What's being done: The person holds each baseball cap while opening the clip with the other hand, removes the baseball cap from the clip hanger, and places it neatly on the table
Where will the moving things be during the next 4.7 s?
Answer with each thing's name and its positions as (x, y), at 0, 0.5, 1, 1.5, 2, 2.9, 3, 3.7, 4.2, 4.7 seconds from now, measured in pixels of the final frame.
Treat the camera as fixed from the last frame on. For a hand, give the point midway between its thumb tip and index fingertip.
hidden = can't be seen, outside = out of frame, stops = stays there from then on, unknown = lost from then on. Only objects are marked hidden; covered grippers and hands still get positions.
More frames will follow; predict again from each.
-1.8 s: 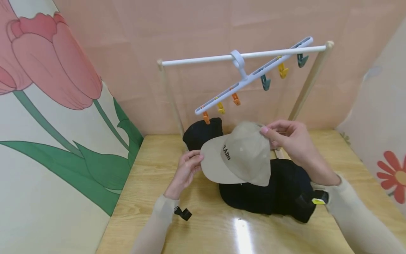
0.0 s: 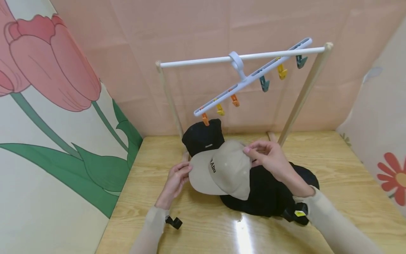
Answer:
beige baseball cap: (223, 170) (221, 175) (220, 177) (222, 179) (223, 180) (223, 184) (222, 184) (220, 186) stops
left hand: (200, 166) (199, 169) (197, 172) (201, 175) (201, 176) (201, 180) (201, 181) (200, 183) stops
right hand: (253, 151) (251, 155) (250, 159) (252, 162) (252, 163) (251, 169) (250, 169) (247, 175) stops

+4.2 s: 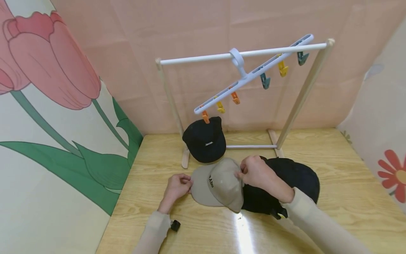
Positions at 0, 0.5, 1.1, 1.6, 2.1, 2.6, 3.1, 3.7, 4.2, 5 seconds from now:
left hand: (199, 182) (199, 182) (197, 168) (198, 152) (199, 139) (202, 129) (205, 120) (209, 113) (212, 114) (214, 114)
right hand: (247, 176) (248, 174) (246, 160) (241, 149) (238, 139) (235, 133) (232, 126) (228, 122) (225, 120) (218, 121)

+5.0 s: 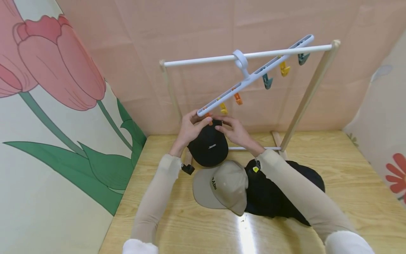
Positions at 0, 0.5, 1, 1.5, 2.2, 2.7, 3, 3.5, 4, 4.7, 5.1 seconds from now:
pale blue clip hanger with colored clips: (249, 80) (249, 80) (248, 81) (248, 81) (249, 82) (249, 82) (249, 82) (250, 83) (246, 83) (246, 84) (229, 90)
right hand: (221, 123) (222, 125) (222, 127) (222, 127) (222, 125) (222, 127) (223, 128) (224, 131) (225, 132) (226, 130) (225, 127)

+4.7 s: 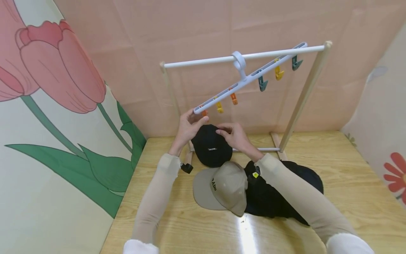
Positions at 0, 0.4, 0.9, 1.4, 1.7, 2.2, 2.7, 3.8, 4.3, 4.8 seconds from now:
black baseball cap with white logo: (212, 146) (212, 144) (210, 142) (210, 140) (209, 139) (207, 142) (204, 144) (200, 151) (199, 157) (196, 162)
pale blue clip hanger with colored clips: (245, 81) (230, 87) stops
left hand: (214, 113) (211, 114) (207, 117) (202, 122) (198, 128) (195, 147) (198, 157) (189, 162) (185, 161) (180, 161)
right hand: (224, 129) (223, 126) (222, 123) (223, 120) (222, 120) (220, 122) (216, 124) (217, 133) (216, 140) (218, 148)

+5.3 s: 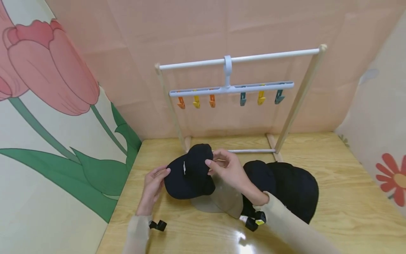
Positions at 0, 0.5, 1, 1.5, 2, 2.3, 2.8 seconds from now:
black baseball cap with white logo: (190, 173) (190, 178) (191, 182) (194, 188) (198, 188) stops
left hand: (176, 168) (175, 172) (178, 177) (184, 181) (187, 180) stops
right hand: (215, 161) (214, 168) (214, 175) (218, 182) (224, 184) (227, 185) (228, 184)

